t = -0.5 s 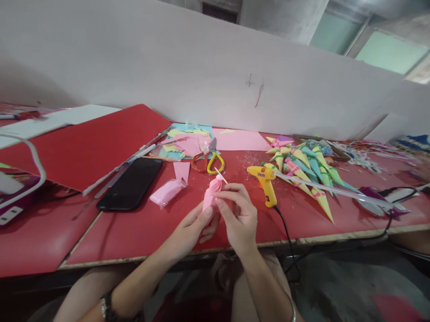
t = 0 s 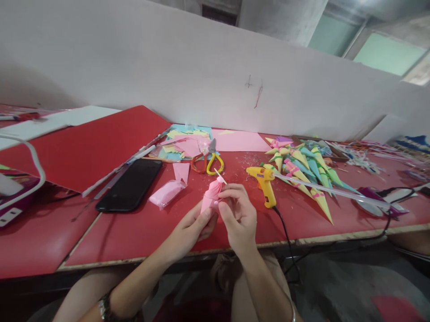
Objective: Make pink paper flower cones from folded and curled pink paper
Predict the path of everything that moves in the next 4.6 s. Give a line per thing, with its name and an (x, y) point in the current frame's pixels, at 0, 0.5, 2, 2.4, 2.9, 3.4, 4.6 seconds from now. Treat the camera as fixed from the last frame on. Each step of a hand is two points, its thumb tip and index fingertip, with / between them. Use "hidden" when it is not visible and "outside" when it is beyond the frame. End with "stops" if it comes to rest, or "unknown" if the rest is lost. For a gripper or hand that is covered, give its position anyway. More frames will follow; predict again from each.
pink paper cone with swirled top: (210, 199) (211, 199) hidden (211, 200) (211, 200) (208, 202) (192, 198)
plastic packet of pink clay: (167, 193) (167, 193) (190, 212) (194, 217) (178, 193) (164, 194) (164, 194)
left hand: (216, 205)/(213, 219) (214, 205)/(211, 221) (210, 222)/(202, 197) (215, 235)/(205, 204) (193, 196)/(183, 179) (207, 210)/(207, 205) (196, 186)/(201, 202)
right hand: (219, 203)/(217, 200) (222, 201)/(220, 199) (201, 212)/(194, 207) (199, 213)/(195, 215) (223, 198)/(224, 198) (221, 197)/(223, 199) (219, 197)/(216, 194)

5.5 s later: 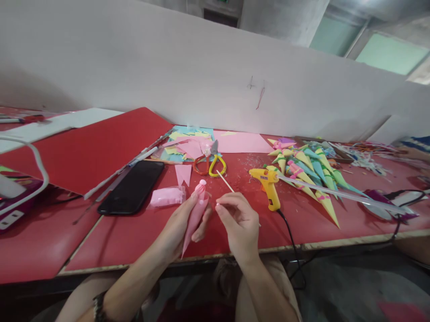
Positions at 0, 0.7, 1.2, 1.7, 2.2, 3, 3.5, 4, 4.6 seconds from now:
pink paper cone with swirled top: (197, 209) (199, 214) (198, 214) (198, 214) (198, 201) (210, 200) stops
plastic packet of pink clay: (167, 197) (167, 197) (167, 197) (167, 197) (167, 197) (177, 199) (189, 216) (196, 220) (184, 192)
left hand: (203, 191)/(206, 219) (205, 194)/(210, 214) (206, 195)/(210, 214) (202, 195)/(208, 214) (206, 200)/(205, 199) (191, 206)/(186, 192) (200, 214)/(199, 204) (196, 213)/(204, 210) (187, 197)/(189, 180)
right hand: (217, 206)/(215, 204) (211, 209)/(211, 206) (211, 209)/(211, 207) (211, 209)/(210, 208) (224, 201)/(220, 201) (227, 202)/(222, 202) (196, 216)/(192, 209) (202, 215)/(195, 217) (218, 201)/(215, 199)

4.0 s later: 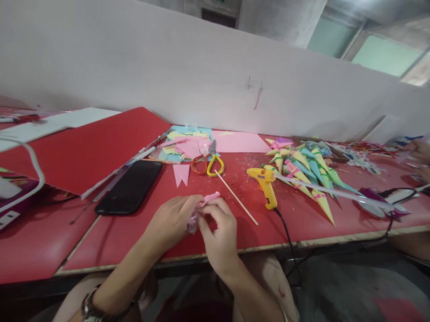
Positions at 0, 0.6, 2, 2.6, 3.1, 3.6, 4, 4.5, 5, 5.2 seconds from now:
pink paper cone with swirled top: (210, 199) (210, 199) (195, 205) (190, 210) (190, 208) (196, 211) stops
plastic packet of pink clay: (193, 219) (182, 191) (167, 198) stops
left hand: (194, 212)/(202, 209) (185, 196)/(187, 179) (199, 191)/(202, 213) (198, 195)/(202, 193) (191, 188)/(201, 187) (197, 192)/(209, 190) (197, 194)/(209, 192) (200, 191)/(212, 196) stops
right hand: (200, 214)/(192, 216) (216, 199)/(212, 198) (224, 197)/(219, 196) (219, 199)/(216, 196) (210, 205)/(203, 202) (206, 208)/(201, 205) stops

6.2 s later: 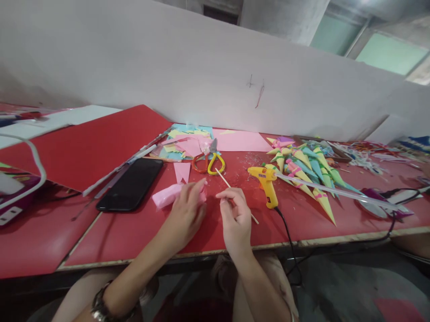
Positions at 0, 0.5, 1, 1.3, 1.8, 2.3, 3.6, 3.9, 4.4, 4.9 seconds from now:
pink paper cone with swirled top: (202, 194) (200, 206) stops
plastic packet of pink clay: (167, 196) (179, 189) (183, 198) (187, 208) (190, 211) (190, 198) (195, 205) (196, 208) (187, 197) (185, 191)
left hand: (203, 202)/(205, 182) (188, 195)/(182, 179) (191, 195)/(187, 188) (190, 205)/(194, 194) (191, 206)/(198, 198) (187, 200)/(195, 178) (196, 210)/(200, 196) (199, 210)/(201, 199) (192, 201)/(190, 189) (186, 198)/(184, 182)
right hand: (224, 200)/(217, 199) (227, 199)/(219, 199) (216, 204)/(208, 201) (198, 212)/(190, 207) (198, 211)/(189, 212) (202, 208)/(191, 201) (203, 207)/(196, 198) (204, 209)/(195, 204) (227, 195)/(218, 203) (215, 198)/(217, 201)

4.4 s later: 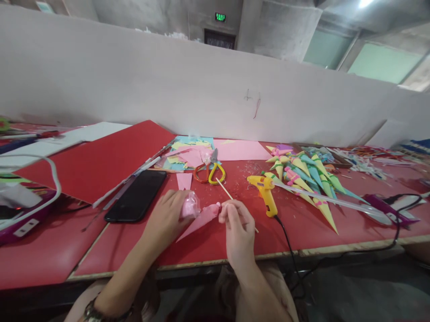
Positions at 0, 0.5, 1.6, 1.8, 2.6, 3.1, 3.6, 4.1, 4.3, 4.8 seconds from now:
pink paper cone with swirled top: (203, 217) (203, 217) (206, 216) (207, 213) (194, 213) (199, 214) (197, 218) stops
plastic packet of pink clay: (189, 207) (188, 201) (174, 208) stops
left hand: (194, 210)/(193, 199) (188, 208)/(187, 192) (209, 219)/(208, 204) (207, 216)/(208, 209) (202, 201)/(204, 209) (201, 203)/(203, 200) (201, 198)/(210, 221) (202, 199)/(207, 230) (204, 201)/(206, 233) (198, 197)/(201, 234)
right hand: (227, 205)/(219, 212) (215, 208)/(218, 210) (221, 204)/(215, 204) (218, 206)/(210, 209) (216, 210)/(213, 207) (219, 209)/(215, 206) (213, 213)/(208, 210) stops

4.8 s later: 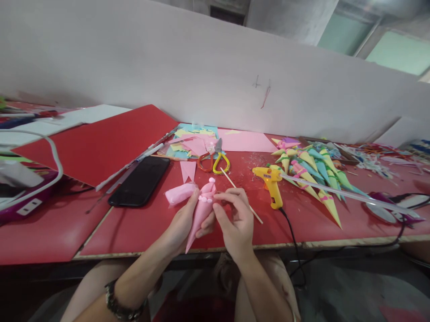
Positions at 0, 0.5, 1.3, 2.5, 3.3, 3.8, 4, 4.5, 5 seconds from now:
pink paper cone with swirled top: (203, 208) (201, 209) (200, 210) (200, 213) (199, 210) (212, 198) (211, 204) (211, 204) hidden
plastic packet of pink clay: (180, 194) (180, 194) (180, 194) (180, 194) (180, 194) (180, 194) (180, 194) (190, 189) (201, 206)
left hand: (204, 184)/(205, 222) (200, 187)/(209, 219) (206, 191)/(207, 217) (206, 195)/(205, 223) (206, 193)/(199, 225) (211, 204)/(211, 182) (210, 201)/(209, 181) (195, 194)/(194, 181) (206, 207)/(205, 193)
right hand: (218, 204)/(214, 198) (216, 205)/(212, 202) (217, 205)/(211, 205) (214, 210)/(209, 213) (209, 209)/(209, 212) (229, 195)/(228, 190) (229, 197)/(227, 191) (228, 200)/(222, 197) (211, 206)/(202, 202)

